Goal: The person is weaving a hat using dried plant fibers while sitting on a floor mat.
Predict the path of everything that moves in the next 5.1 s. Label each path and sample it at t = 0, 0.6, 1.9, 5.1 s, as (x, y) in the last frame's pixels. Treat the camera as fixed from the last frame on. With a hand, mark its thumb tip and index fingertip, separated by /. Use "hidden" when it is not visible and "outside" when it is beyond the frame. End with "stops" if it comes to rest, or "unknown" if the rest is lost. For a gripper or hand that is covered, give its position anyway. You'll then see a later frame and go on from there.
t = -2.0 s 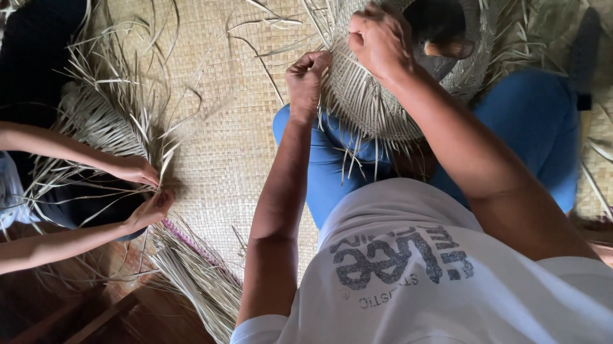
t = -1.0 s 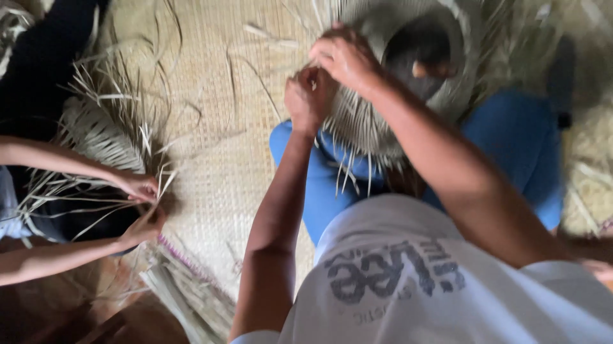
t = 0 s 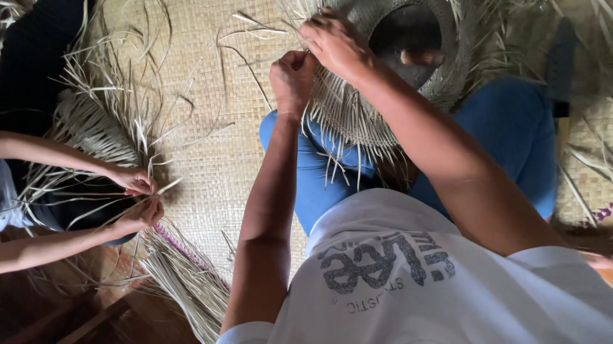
partly woven straw hat: (385, 65) (380, 67) (385, 66) (394, 101)
left hand: (312, 59)/(311, 57) (315, 54)/(319, 63) (340, 64)/(348, 79) (330, 100)/(332, 98)
right hand: (308, 35)/(310, 34) (313, 93)/(320, 87) unknown

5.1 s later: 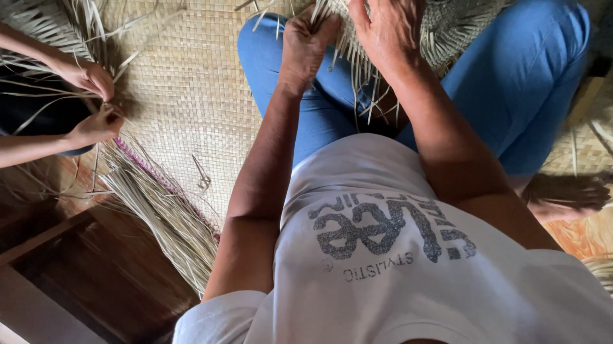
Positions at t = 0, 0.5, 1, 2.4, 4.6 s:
partly woven straw hat: (421, 33) (427, 5) outside outside (406, 16)
left hand: (338, 20)/(341, 16) outside outside outside outside

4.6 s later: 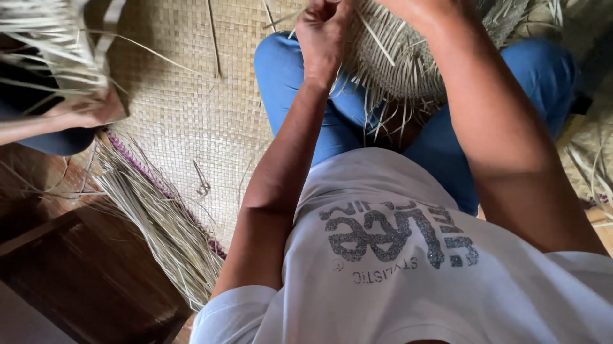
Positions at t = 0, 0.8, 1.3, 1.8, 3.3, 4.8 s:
partly woven straw hat: (421, 33) (421, 30) (424, 31) (428, 28) (420, 21) (430, 14)
left hand: outside/(352, 5) (344, 0)/outside outside outside outside outside

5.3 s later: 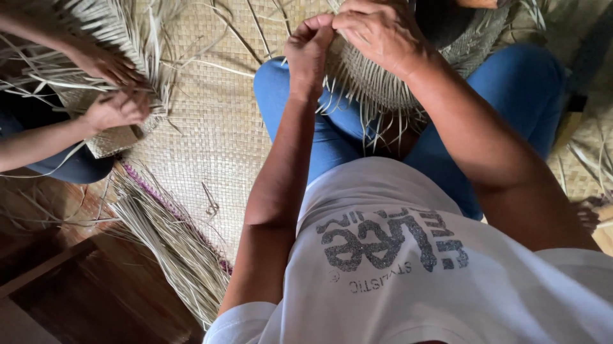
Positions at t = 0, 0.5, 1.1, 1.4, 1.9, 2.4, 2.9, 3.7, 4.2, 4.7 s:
partly woven straw hat: (412, 43) (416, 43) (427, 41) (423, 34) (407, 44) (410, 49) (418, 40) (412, 36) (403, 45) (404, 43)
left hand: (328, 23)/(329, 17) (337, 22)/(338, 19) (343, 20)/(345, 18) (342, 19)/(343, 17) (330, 13)/(337, 10) (333, 15)/(337, 20) (332, 18)/(337, 13) (336, 15)/(337, 14) (332, 14)/(337, 16) (329, 15)/(329, 12)
right hand: (342, 19)/(337, 20) (338, 0)/(347, 3) outside (350, 1)/outside (347, 27)/(348, 28) (340, 18)/(345, 21) (337, 41)/(342, 24) unknown

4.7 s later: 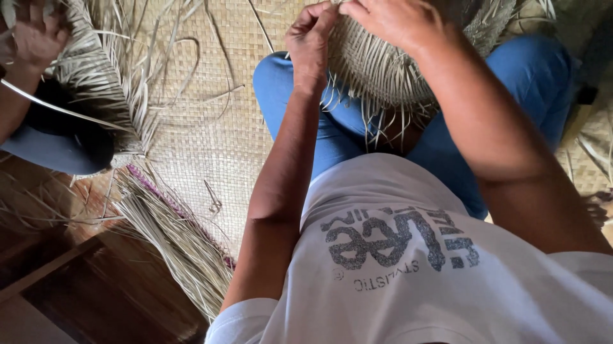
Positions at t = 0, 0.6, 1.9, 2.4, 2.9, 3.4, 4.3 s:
partly woven straw hat: (410, 38) (432, 11) (418, 36) (419, 39) (416, 43) (419, 37) (424, 28)
left hand: (331, 11)/(332, 8) (339, 7)/(340, 4) (339, 1)/(343, 8) (338, 3)/(339, 2) (340, 8)/(340, 7) outside/(329, 7) (336, 9)/(335, 2)
right hand: (350, 6)/(357, 8) outside unknown

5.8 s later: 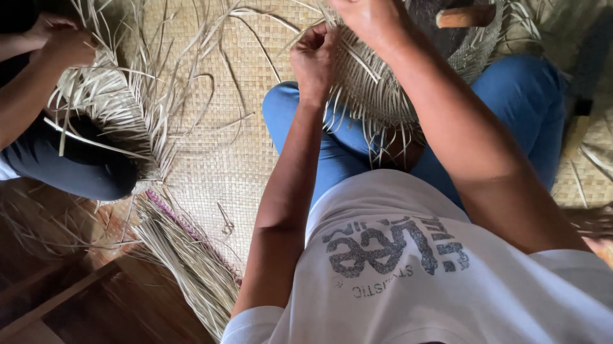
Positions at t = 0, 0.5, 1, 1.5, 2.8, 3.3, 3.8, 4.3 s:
left hand: (335, 33)/(338, 31) (337, 37)/(338, 31) (334, 31)/(331, 28) (321, 26)/(328, 27) (329, 33)/(329, 28) stops

